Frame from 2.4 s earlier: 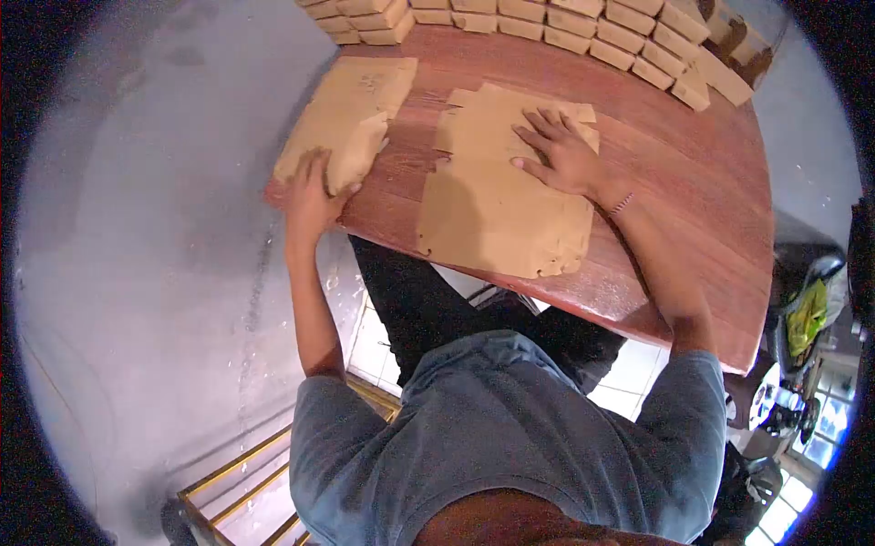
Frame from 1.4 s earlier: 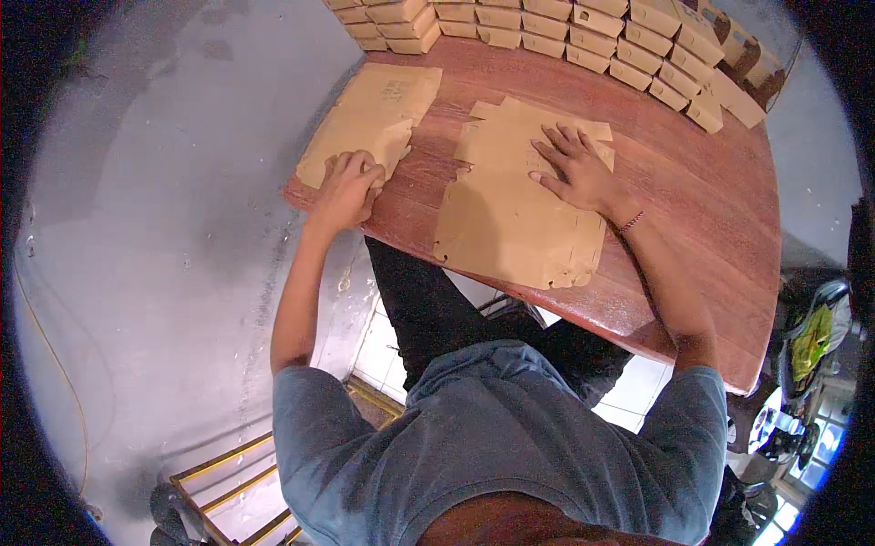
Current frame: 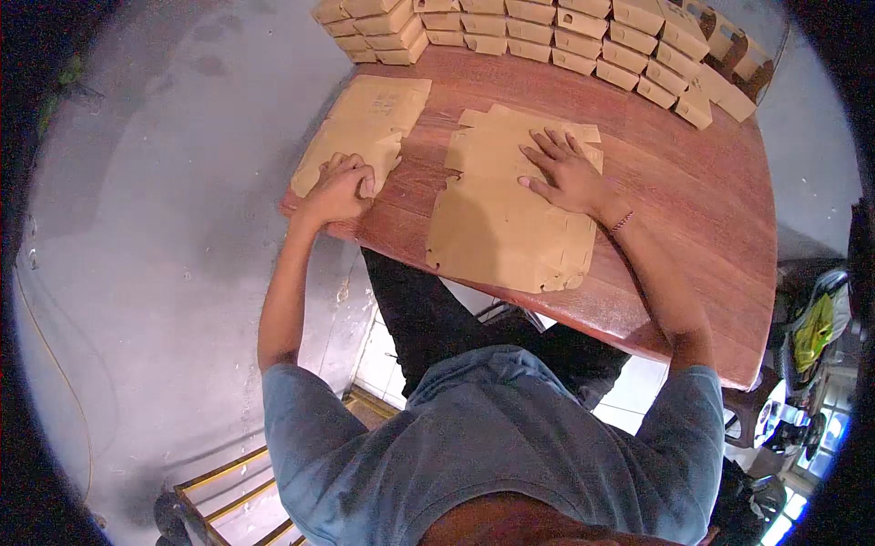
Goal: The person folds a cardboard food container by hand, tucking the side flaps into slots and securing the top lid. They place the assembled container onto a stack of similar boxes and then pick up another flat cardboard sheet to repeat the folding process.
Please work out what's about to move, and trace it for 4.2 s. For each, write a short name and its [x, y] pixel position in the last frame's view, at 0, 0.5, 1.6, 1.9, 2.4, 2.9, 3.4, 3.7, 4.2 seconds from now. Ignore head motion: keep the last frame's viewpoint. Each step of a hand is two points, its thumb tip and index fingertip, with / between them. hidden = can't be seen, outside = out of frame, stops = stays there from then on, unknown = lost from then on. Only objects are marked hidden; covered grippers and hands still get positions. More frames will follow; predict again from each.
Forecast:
brown cardboard food container sheet: [364, 134] [368, 138] [515, 164] [543, 154] [632, 54] [677, 62] [692, 113] [685, 117] [654, 156]
left hand: [364, 201]/[364, 189] [353, 175]/[346, 172] [508, 212]/[517, 198] [541, 141]/[526, 93] [695, 165]/[667, 39] [713, 167]/[693, 63] [682, 114]/[675, 111] [685, 113]/[682, 101] [665, 110]/[663, 116]

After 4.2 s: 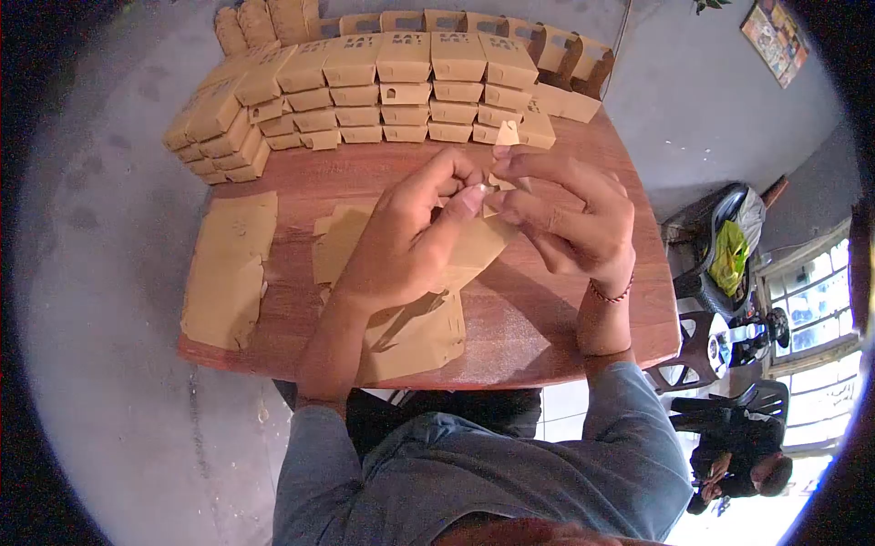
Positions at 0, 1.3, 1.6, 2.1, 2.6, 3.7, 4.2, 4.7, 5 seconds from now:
brown cardboard food container sheet: [472, 246] [506, 258] [507, 252] [427, 99] [484, 146] [475, 210] [481, 196] [495, 181] [495, 189]
left hand: [474, 193]/[475, 198] [505, 253]/[508, 240] [496, 242]/[499, 222] [467, 183]/[378, 100] [436, 162]/[434, 123] [429, 226]/[440, 218] [434, 215]/[463, 200] [458, 178]/[452, 146] [455, 180]/[448, 159]
right hand: [521, 219]/[505, 196] [526, 268]/[525, 216] [518, 264]/[527, 231] [539, 203]/[568, 198] [474, 233]/[498, 220] [464, 206]/[444, 202] [489, 182]/[466, 162] [485, 197]/[489, 161] [490, 204]/[499, 168]

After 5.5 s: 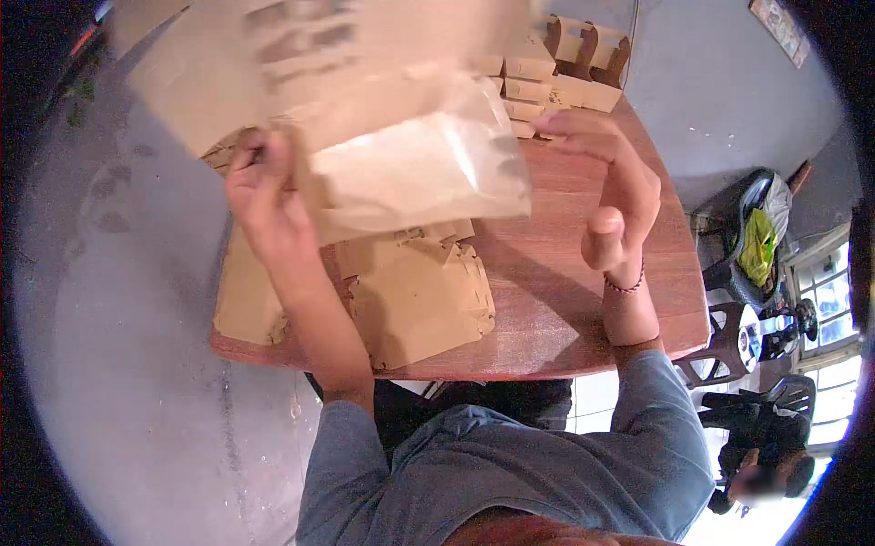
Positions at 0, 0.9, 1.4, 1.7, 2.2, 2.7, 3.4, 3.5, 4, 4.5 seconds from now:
brown cardboard food container sheet: [362, 102] [406, 95] [427, 127] [431, 128] [426, 125] [427, 118] [435, 118] [469, 134] [483, 165] [466, 202]
left hand: [273, 146]/[265, 129] [330, 137]/[342, 138] [444, 152]/[443, 137] [456, 171]/[457, 140] [457, 171]/[459, 148] [454, 165]/[457, 135] [465, 177]/[460, 137] [479, 191]/[482, 154] [480, 174]/[480, 150] [460, 154]/[461, 172]
right hand: [550, 227]/[557, 145] [551, 151]/[562, 135] [501, 226]/[497, 204] [490, 225]/[483, 206] [486, 193]/[497, 185] [485, 196]/[485, 174] [504, 203]/[498, 125] [540, 146]/[547, 86] [527, 141]/[529, 120] [496, 172]/[493, 157]

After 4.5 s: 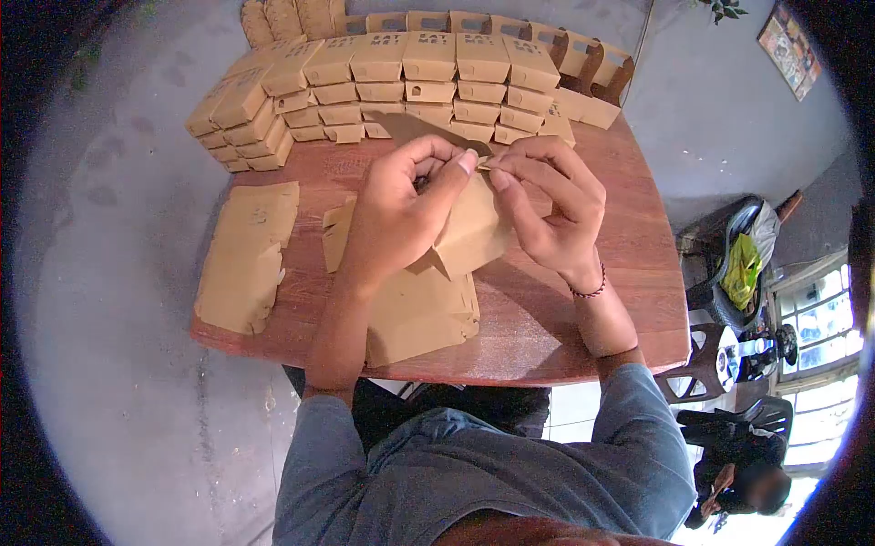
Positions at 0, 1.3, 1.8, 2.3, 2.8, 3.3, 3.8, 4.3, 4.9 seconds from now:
brown cardboard food container sheet: [468, 205] [442, 158] [475, 156] [457, 147] [418, 173] [474, 181] [465, 208] [469, 215] [477, 208]
left hand: [467, 157]/[465, 174] [497, 193]/[493, 180] [491, 211]/[479, 174] [317, 121]/[330, 84] [406, 134]/[369, 95] [476, 164]/[423, 112] [455, 162]/[423, 129] [471, 180]/[452, 168] [473, 178]/[471, 149]
right hand: [501, 177]/[500, 163] [498, 191]/[518, 190] [495, 221]/[513, 227] [483, 224]/[510, 224] [469, 254]/[496, 220] [480, 210]/[507, 187] [510, 184]/[517, 180] [504, 190]/[515, 190] [495, 189]/[513, 192]

